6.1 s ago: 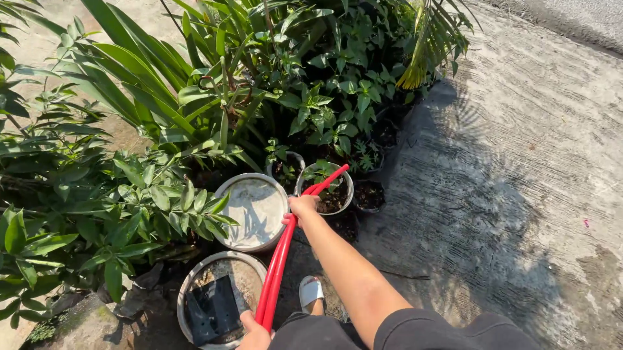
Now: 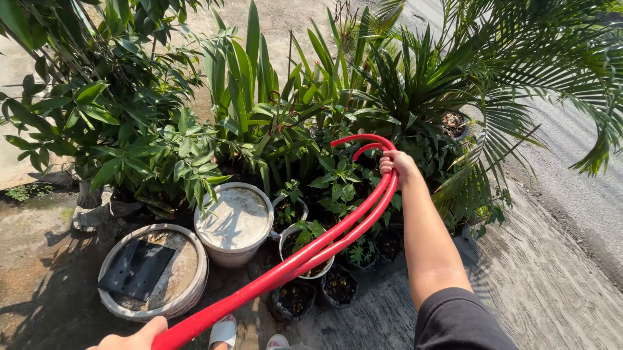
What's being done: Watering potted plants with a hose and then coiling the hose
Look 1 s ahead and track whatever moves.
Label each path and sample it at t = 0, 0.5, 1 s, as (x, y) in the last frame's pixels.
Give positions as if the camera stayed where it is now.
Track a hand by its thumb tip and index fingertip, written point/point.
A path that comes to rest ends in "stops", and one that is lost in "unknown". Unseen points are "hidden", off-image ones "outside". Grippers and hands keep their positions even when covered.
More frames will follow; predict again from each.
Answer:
red garden hose: (311, 253) (287, 241) (290, 224)
right hand: (383, 153)/(388, 154) (409, 159)/(386, 176) (419, 166)/(389, 177)

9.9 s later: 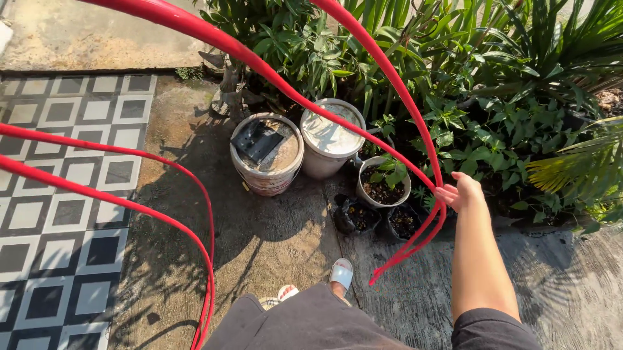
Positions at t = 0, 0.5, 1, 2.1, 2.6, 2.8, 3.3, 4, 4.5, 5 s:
red garden hose: (292, 94) (283, 85) (343, 16) (402, 231) (422, 274) (438, 290) (423, 206) outside outside outside
right hand: (454, 171)/(461, 181) (284, 102)/(280, 65) (379, 27)/(387, 24) (469, 240)/(494, 246) outside unknown

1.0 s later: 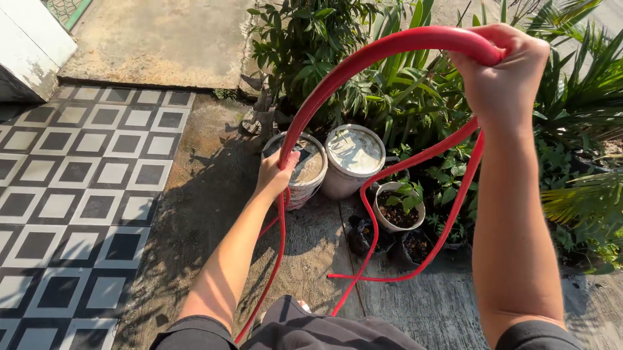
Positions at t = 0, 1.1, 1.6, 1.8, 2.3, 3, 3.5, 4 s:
red garden hose: (409, 40) (444, 220) (452, 275) (458, 307) (457, 207) outside outside outside
left hand: (299, 155)/(295, 153) (315, 310)/(302, 270) outside/(287, 341) outside (252, 288)/(246, 289) (362, 260)/(352, 255) outside/(522, 344) outside
right hand: (444, 46)/(452, 44) (506, 229)/(528, 235) outside unknown

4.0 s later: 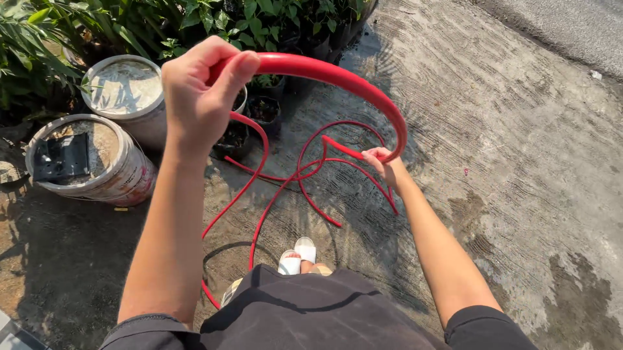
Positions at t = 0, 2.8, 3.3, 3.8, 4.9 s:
red garden hose: (331, 75) hidden (162, 223) (276, 142) (305, 96)
right hand: (362, 149)/(367, 152) (241, 120)/(249, 51) (197, 174)/(189, 167) (328, 103)/(337, 105) (326, 150)/(334, 138)

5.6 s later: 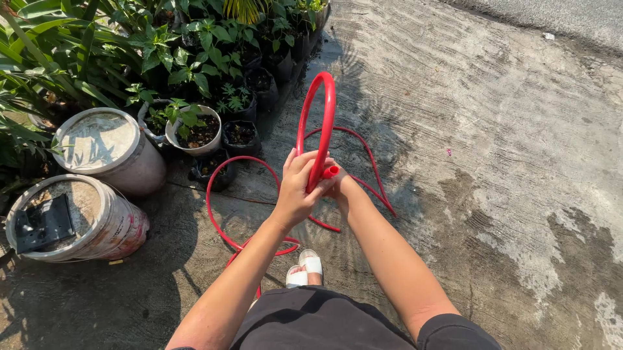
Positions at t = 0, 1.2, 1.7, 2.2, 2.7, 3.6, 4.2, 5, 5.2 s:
red garden hose: (326, 136) (283, 175) (296, 161) (241, 199) (64, 168) (241, 175) (204, 178) (159, 320) (138, 294)
left hand: (336, 183)/(333, 162) (302, 223)/(288, 247) (340, 187)/(331, 188) (198, 128)/(212, 140) (1, 319)/(65, 346) (280, 185)/(273, 189) (70, 120)/(95, 135) unknown
right hand: (301, 178)/(293, 172) (335, 117)/(358, 123) (314, 130)/(318, 120) (286, 231)/(262, 186) (264, 200)/(266, 200) (229, 135)/(228, 129) (282, 291)/(285, 276) (311, 88)/(323, 97) (313, 82)/(324, 81)

